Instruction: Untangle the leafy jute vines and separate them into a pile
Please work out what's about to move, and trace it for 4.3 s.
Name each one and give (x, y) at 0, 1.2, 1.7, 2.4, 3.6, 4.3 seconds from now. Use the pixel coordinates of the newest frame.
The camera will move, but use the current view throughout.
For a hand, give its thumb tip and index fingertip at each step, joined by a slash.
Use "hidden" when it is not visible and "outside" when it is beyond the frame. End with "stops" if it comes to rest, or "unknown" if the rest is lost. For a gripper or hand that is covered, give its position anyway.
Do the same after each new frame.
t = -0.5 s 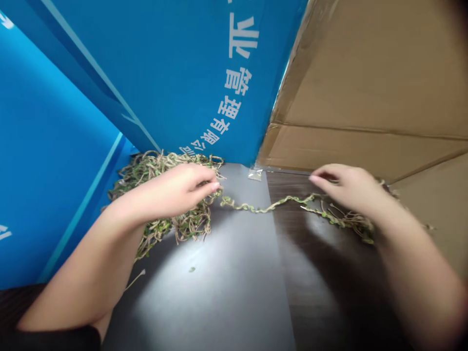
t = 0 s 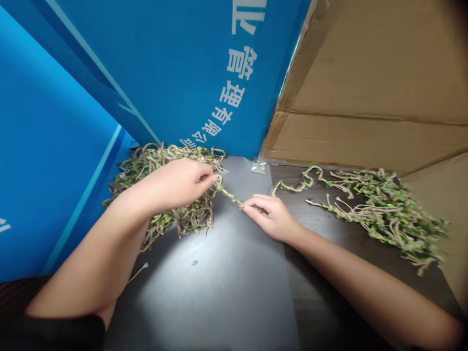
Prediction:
leafy jute vine: (274, 191) (269, 198) (270, 200) (276, 193) (233, 217) hidden
leafy jute vine: (336, 211) (336, 211) (336, 211) (336, 211) (336, 211) (347, 209)
left hand: (219, 180)/(203, 189) (250, 199)/(249, 202) (253, 200)/(251, 203) (251, 196)/(250, 198) (186, 153)/(176, 143) (223, 201)/(204, 211)
right hand: (245, 208)/(245, 213) (257, 200)/(259, 201) (257, 200)/(256, 202) (266, 192)/(269, 199) (240, 222)/(234, 205) (361, 212)/(358, 212)

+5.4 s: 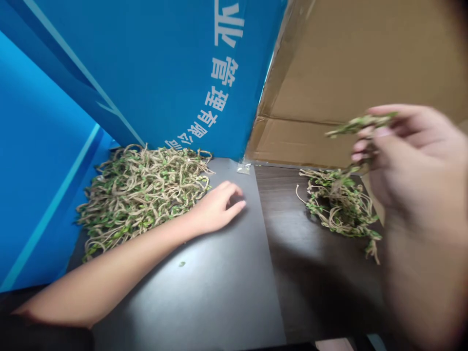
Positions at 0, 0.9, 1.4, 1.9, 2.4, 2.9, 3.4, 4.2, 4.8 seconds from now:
leafy jute vine: (369, 125) (249, 192) (245, 191) (243, 198) (249, 201) (243, 200) (242, 202) stops
left hand: (245, 204)/(241, 199) (244, 197)/(240, 201) (242, 194)/(240, 205) (240, 191)/(235, 207) (244, 202)/(238, 201) (240, 199)/(236, 201) (238, 203)/(236, 208) stops
right hand: (374, 132)/(365, 111) (254, 192)/(251, 194) (250, 196)/(246, 185) (243, 201)/(243, 201) (244, 202)/(244, 204) (244, 202)/(244, 203) (243, 204)/(242, 206) (243, 206)/(244, 209) (244, 205)/(244, 205)

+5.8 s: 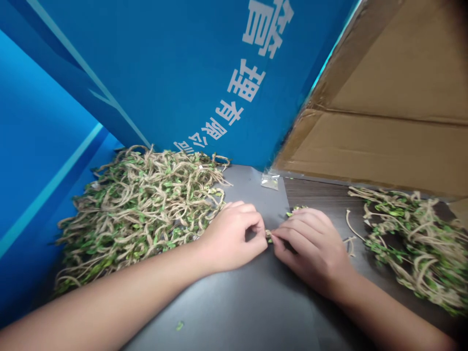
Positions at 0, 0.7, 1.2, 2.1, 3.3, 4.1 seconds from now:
leafy jute vine: (269, 236) (267, 237) (269, 234) (266, 229) (269, 229) (278, 218)
left hand: (261, 234)/(260, 241) (258, 234)/(258, 242) (258, 233)/(258, 240) (256, 232)/(259, 237) (264, 230)/(261, 232) (245, 208)/(261, 212)
right hand: (275, 237)/(275, 238) (274, 238)/(270, 236) (278, 235)/(274, 229) (276, 234)/(268, 231) (277, 231)/(260, 221) (279, 223)/(276, 218)

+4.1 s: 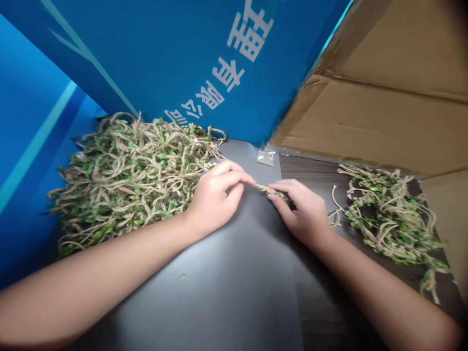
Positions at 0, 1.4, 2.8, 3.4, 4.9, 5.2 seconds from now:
leafy jute vine: (271, 191) (259, 197) (261, 208) (260, 205) (266, 204) (267, 204)
left hand: (240, 181)/(255, 185) (256, 207)/(253, 213) stops
right hand: (271, 196)/(268, 191) (267, 210)/(263, 205) (266, 213)/(268, 213) (266, 211)/(266, 211) (273, 201)/(271, 202) (273, 204)/(270, 194)

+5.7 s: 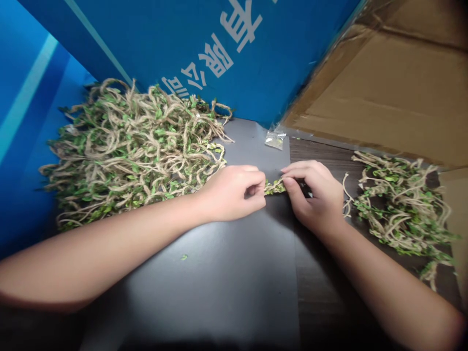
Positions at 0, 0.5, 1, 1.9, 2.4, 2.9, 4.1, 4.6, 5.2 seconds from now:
leafy jute vine: (276, 187) (274, 187) (272, 186) (286, 183) (287, 183) (285, 182) (277, 180) (275, 184) (272, 183)
left hand: (258, 195)/(256, 200) (258, 196)/(256, 200) (258, 195)/(256, 200) (257, 195)/(255, 201) (258, 195)/(256, 200) (257, 194)/(255, 199) (262, 174)/(260, 175) (272, 195)/(264, 192) (264, 192)/(260, 197)

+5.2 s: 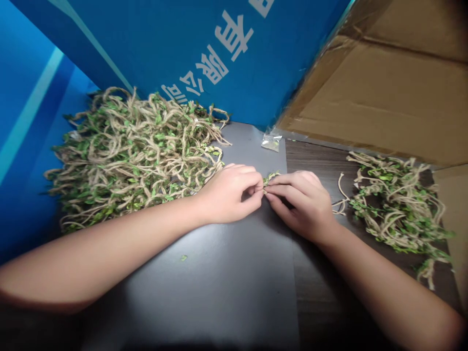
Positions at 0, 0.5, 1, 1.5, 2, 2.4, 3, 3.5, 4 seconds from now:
leafy jute vine: (268, 184) (267, 188) (268, 185) (268, 191) (266, 189) (268, 190) (266, 191) (265, 195) (272, 194)
right hand: (271, 196)/(266, 193) (268, 200)/(267, 199) (266, 200)/(267, 199) (271, 196)/(272, 196) (268, 198)/(266, 195) (274, 193)/(272, 192) (270, 195)/(268, 193) (270, 197)/(266, 189) (283, 186)/(280, 182)

